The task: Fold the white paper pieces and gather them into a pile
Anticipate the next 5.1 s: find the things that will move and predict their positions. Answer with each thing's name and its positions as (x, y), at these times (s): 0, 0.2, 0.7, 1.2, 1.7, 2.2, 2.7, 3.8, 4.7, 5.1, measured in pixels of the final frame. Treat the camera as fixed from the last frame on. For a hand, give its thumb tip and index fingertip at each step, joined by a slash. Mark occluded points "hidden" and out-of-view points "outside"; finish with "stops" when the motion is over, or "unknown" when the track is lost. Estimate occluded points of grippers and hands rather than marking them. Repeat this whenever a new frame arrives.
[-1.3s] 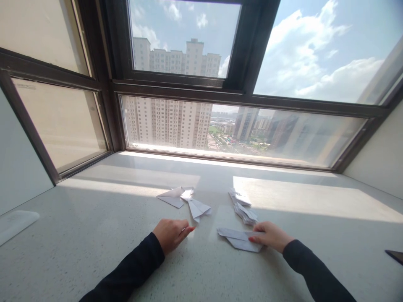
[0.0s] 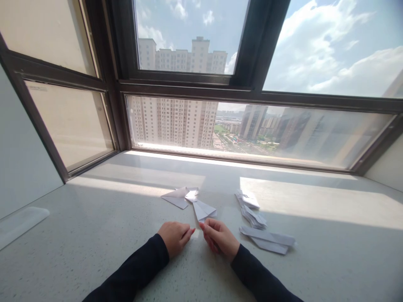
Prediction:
triangular folded white paper: (176, 198) (176, 198) (176, 198) (176, 198) (176, 198) (176, 198) (176, 198) (176, 198) (177, 197) (180, 209)
triangular folded white paper: (203, 211) (203, 211) (203, 211) (203, 211) (203, 211) (203, 211) (203, 211) (203, 211) (203, 211) (208, 224)
left hand: (194, 231)/(186, 240) (194, 231)/(186, 241) (195, 231)/(186, 241) (194, 231)/(185, 241) (194, 231)/(185, 240) (194, 231)/(185, 241) (194, 231)/(185, 240) (194, 231)/(185, 240) (183, 209)/(185, 200) (177, 210)/(177, 200)
right hand: (202, 223)/(207, 236) (205, 218)/(209, 231) (207, 217)/(211, 229) (207, 218)/(212, 230) (208, 218)/(211, 231) (208, 217)/(210, 229) (209, 217)/(211, 231) (209, 218)/(211, 230) (206, 221)/(205, 206) (204, 222)/(207, 215)

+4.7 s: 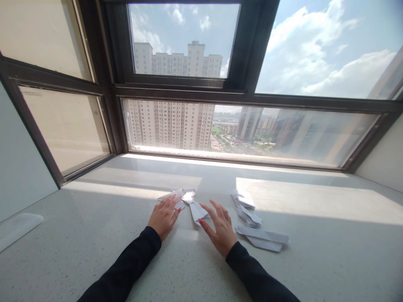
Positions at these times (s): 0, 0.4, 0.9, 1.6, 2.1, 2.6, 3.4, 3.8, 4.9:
triangular folded white paper: (173, 199) (176, 210) (176, 205) (180, 205) (159, 196) (194, 222) (193, 235) (198, 237) (272, 278)
triangular folded white paper: (198, 211) (203, 224) (199, 229) (184, 206) (162, 195) (198, 221) (194, 235) (198, 238) (272, 278)
triangular folded white paper: (188, 197) (188, 197) (188, 197) (188, 197) (192, 210) (198, 240) (195, 238) (199, 239) (272, 278)
left hand: (180, 210)/(181, 202) (173, 211)/(174, 202) (176, 208)/(172, 206) (184, 216)/(185, 205) (169, 198)/(165, 195) (197, 228)/(205, 223) (188, 221)/(206, 248) (193, 223)/(204, 240) (200, 237)/(186, 249)
right hand: (202, 221)/(202, 207) (201, 223)/(204, 215) (204, 223)/(200, 223) (200, 199)/(199, 186) (205, 206)/(205, 208) (210, 227)/(206, 226) (202, 233)/(203, 223) (202, 233)/(203, 224) (270, 272)/(271, 273)

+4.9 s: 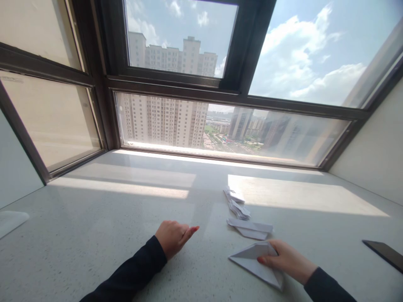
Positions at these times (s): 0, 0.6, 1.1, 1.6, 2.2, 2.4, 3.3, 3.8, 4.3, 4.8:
triangular folded white paper: (258, 263) (261, 248) stops
triangular folded white paper: (258, 263) (261, 248) stops
triangular folded white paper: (258, 263) (261, 248) stops
left hand: (195, 230)/(182, 242) (193, 227)/(181, 242) (186, 221)/(177, 235) stops
right hand: (257, 258)/(257, 258) (265, 242)/(270, 229) (183, 240)/(192, 251) (182, 234)/(191, 246) (187, 222)/(193, 237) (188, 223)/(193, 237) (187, 222)/(192, 237) (188, 223)/(192, 236) (188, 223)/(192, 236) (191, 219)/(195, 233)

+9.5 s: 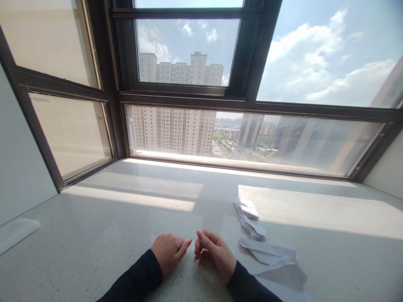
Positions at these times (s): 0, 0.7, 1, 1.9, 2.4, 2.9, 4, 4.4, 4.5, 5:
long boat-shaped folded white paper: (267, 251) (267, 251) (267, 251) (267, 251) (267, 251) (252, 250) (202, 262) (205, 260) (205, 261) (195, 262)
triangular folded white paper: (281, 281) (281, 281) (281, 281) (281, 281) (295, 283) hidden hidden hidden hidden hidden
triangular folded white paper: (281, 281) (281, 281) (281, 281) (281, 281) (295, 283) (271, 280) (189, 271) (195, 253) (194, 254) hidden
stack of small folded white papers: (250, 220) (250, 220) (250, 220) (250, 220) (249, 218) (253, 225) (205, 229) (209, 224) (207, 223) (204, 223)
left hand: (191, 241)/(181, 257) (190, 242)/(182, 257) (191, 242)/(182, 257) (190, 241)/(181, 255) outside/(298, 297) (228, 259)/(228, 241) (172, 229)/(172, 215) (186, 224)/(184, 208) (195, 243)/(191, 214) (187, 233)/(183, 214)
right hand: (199, 232)/(199, 248) (200, 232)/(198, 249) (200, 233)/(197, 249) (202, 232)/(195, 236) (243, 211)/(240, 201) (255, 228)/(251, 219) (209, 240)/(210, 221) (209, 239)/(210, 219) (213, 234)/(215, 215) (199, 268)/(195, 238)

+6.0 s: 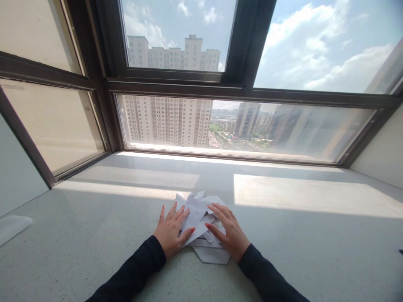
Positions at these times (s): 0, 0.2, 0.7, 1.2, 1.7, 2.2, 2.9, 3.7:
long boat-shaped folded white paper: (211, 253) (213, 255) (212, 250) (210, 253) (221, 248) hidden hidden hidden
stack of small folded white papers: (210, 213) (211, 217) (209, 213) (209, 212) (210, 220) (213, 216) (208, 224) (203, 215)
left hand: (193, 230)/(190, 212) (196, 237)/(194, 211) (192, 231)/(191, 211) (193, 231)/(193, 211) (195, 233)/(194, 210) (192, 229)/(191, 212) (191, 229)/(193, 212) (250, 264)/(242, 234)
right hand: (209, 227)/(208, 208) (211, 223)/(212, 207) (207, 237)/(206, 208) (202, 251)/(200, 216) (211, 224)/(212, 206) (201, 253)/(196, 220) (208, 228)/(208, 211) (240, 206)/(235, 199)

